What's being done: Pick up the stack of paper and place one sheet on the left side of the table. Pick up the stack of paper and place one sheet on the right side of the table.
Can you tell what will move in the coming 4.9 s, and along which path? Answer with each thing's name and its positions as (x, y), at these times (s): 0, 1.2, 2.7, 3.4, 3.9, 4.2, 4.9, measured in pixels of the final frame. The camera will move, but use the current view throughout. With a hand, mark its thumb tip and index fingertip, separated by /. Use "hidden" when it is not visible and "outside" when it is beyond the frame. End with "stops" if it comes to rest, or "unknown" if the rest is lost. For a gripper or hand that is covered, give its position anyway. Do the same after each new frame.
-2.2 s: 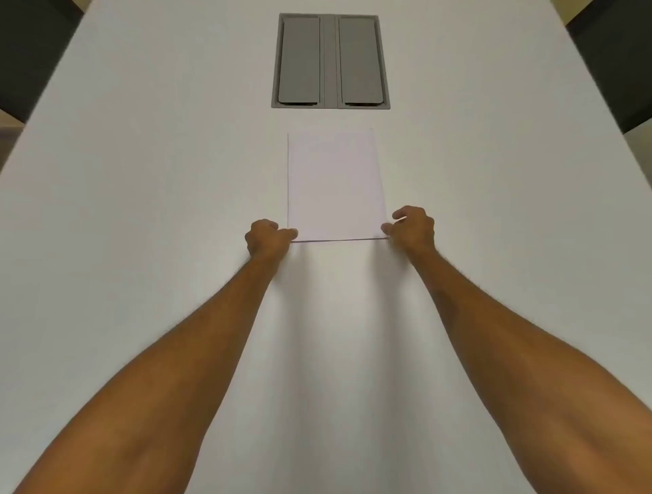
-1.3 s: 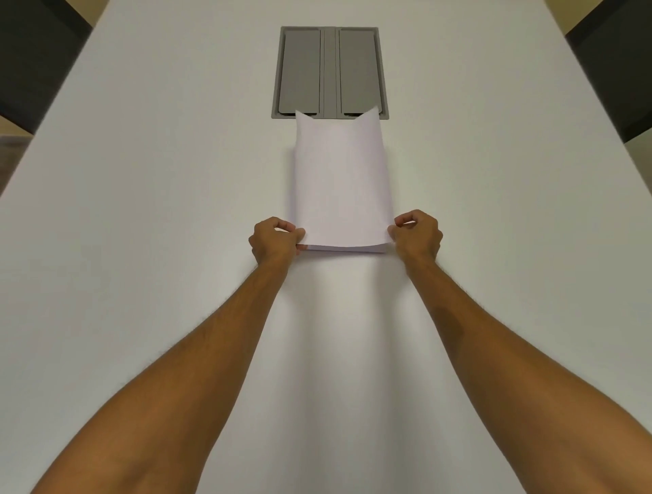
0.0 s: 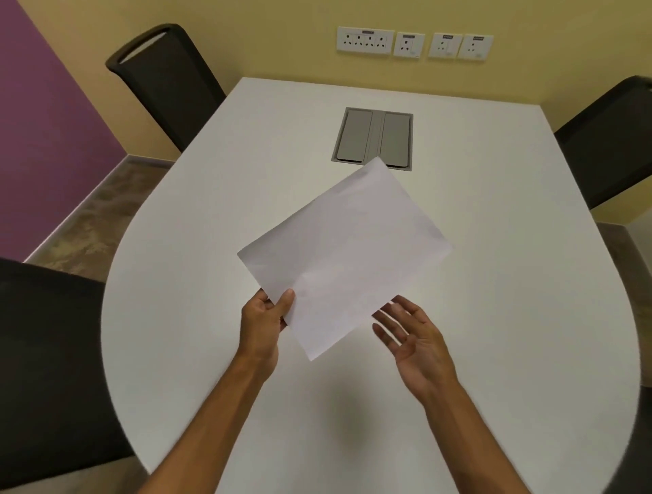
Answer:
white sheet of paper: (344, 255) (232, 307) (219, 317) (217, 317) (209, 305) stops
left hand: (290, 291)/(290, 279) (176, 344)/(138, 314) (165, 367)/(155, 331) (167, 356)/(151, 321) (228, 314)/(217, 284) (284, 286)/(271, 260) (330, 237)/(318, 232)
right hand: (394, 308)/(392, 296) (273, 316)/(275, 308) (255, 323)/(250, 307) (248, 317)/(253, 299) (282, 302)/(291, 285) (324, 288)/(333, 268) (397, 244)/(410, 241)

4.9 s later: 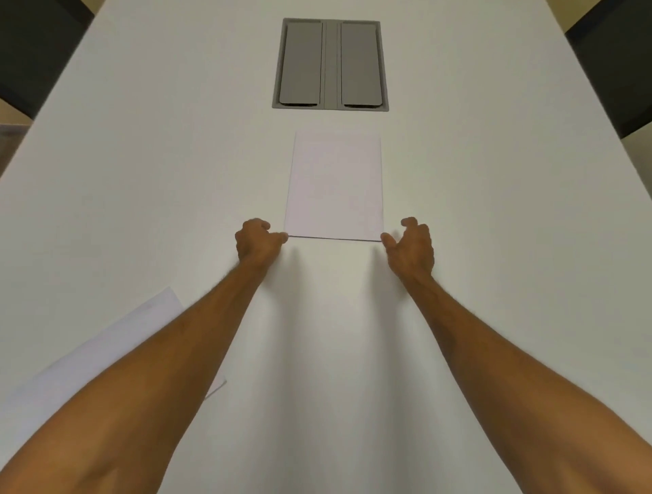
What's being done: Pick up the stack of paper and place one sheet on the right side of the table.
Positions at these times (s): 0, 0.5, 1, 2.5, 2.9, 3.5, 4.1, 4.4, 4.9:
white sheet of paper: (335, 184) (336, 185) (338, 183) (481, 347) (536, 392) (535, 412) (525, 408) stops
left hand: (286, 237)/(268, 229) (293, 234)/(285, 231) (285, 234)/(286, 228) (463, 407)/(447, 383) (434, 374)/(425, 368) (490, 417)/(485, 349) (471, 411)/(475, 356) stops
right hand: (386, 235)/(404, 225) (382, 227)/(390, 223) (390, 230)/(389, 223) (578, 428)/(570, 413) (637, 466)/(643, 461) (615, 463)/(622, 459) (605, 476)/(612, 444) (592, 475)/(596, 441) (589, 478)/(593, 444)

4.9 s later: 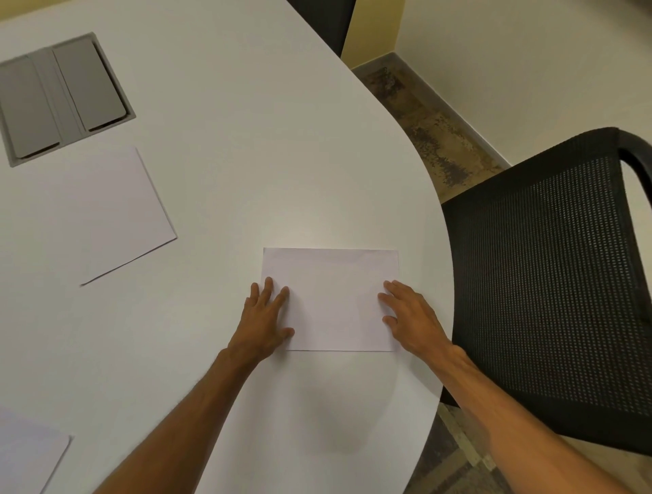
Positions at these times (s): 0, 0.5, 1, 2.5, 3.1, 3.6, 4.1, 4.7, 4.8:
left hand: (293, 326)/(282, 283) (292, 319)/(269, 281) (232, 390)/(192, 343) unknown
right hand: (387, 319)/(384, 294) (378, 314)/(379, 287) (294, 355)/(289, 308) unknown

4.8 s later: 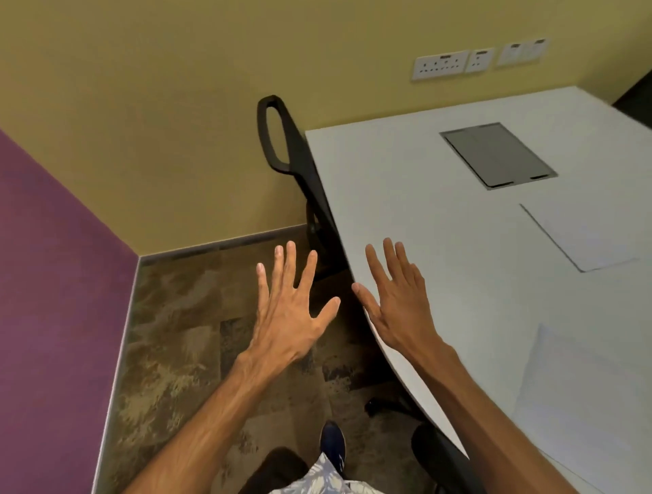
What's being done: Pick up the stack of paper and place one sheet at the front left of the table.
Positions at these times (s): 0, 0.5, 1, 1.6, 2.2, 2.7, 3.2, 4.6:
white sheet of paper: (578, 232) (578, 232) (578, 232) (578, 232) (578, 232) (580, 230) (583, 229) (457, 167)
left hand: (334, 298)/(310, 250) (382, 221)/(373, 176) (409, 195)/(415, 157) (498, 195)/(510, 168) (532, 206)/(521, 195) (534, 210)/(526, 206) (530, 204)/(533, 202) (416, 174)/(416, 174)
right hand: (357, 284)/(373, 245) (397, 218)/(422, 193) (428, 201)/(458, 188) (527, 217)/(555, 211) (584, 256)/(599, 267) (593, 267)/(602, 274) (601, 269)/(602, 274) (505, 183)/(507, 180)

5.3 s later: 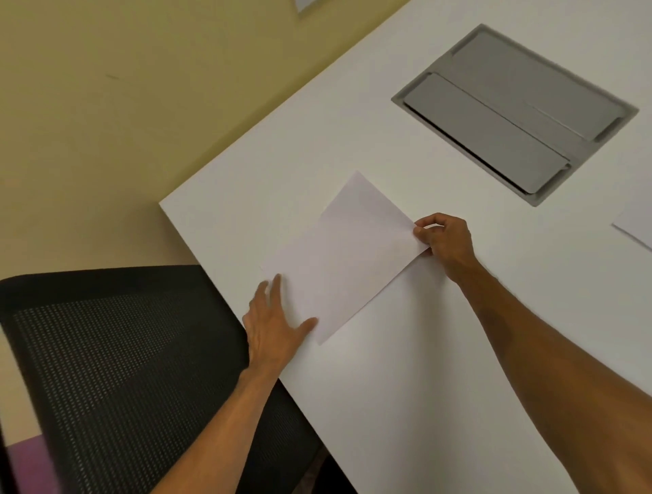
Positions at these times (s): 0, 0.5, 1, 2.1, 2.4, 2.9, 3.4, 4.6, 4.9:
white sheet of paper: (344, 255) (339, 262) (336, 265) (330, 271) (330, 271) (330, 271) hidden hidden hidden
left hand: (316, 316)/(271, 275) (319, 325)/(286, 279) (319, 330)/(285, 283) (345, 316)/(318, 261) (434, 374)/(423, 286) outside unknown
right hand: (415, 231)/(416, 230) (405, 253)/(405, 225) (400, 267)/(398, 238) (410, 281)/(421, 243) (462, 349)/(497, 300) outside unknown

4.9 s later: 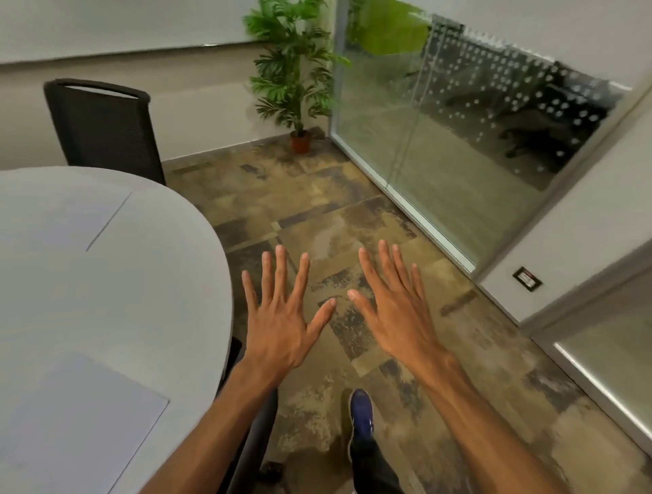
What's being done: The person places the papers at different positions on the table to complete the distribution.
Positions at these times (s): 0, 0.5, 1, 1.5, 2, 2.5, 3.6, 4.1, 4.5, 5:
left hand: (329, 301)/(302, 255) (313, 193)/(283, 169) (261, 124)/(235, 107) (214, 78)/(191, 66) (176, 47)/(150, 34) (122, 37)/(94, 26) outside outside outside outside
right hand: (355, 289)/(370, 248) (324, 178)/(323, 148) (268, 117)/(267, 94) (224, 80)/(221, 61) (186, 46)/(180, 32) (134, 32)/(125, 20) outside outside outside outside

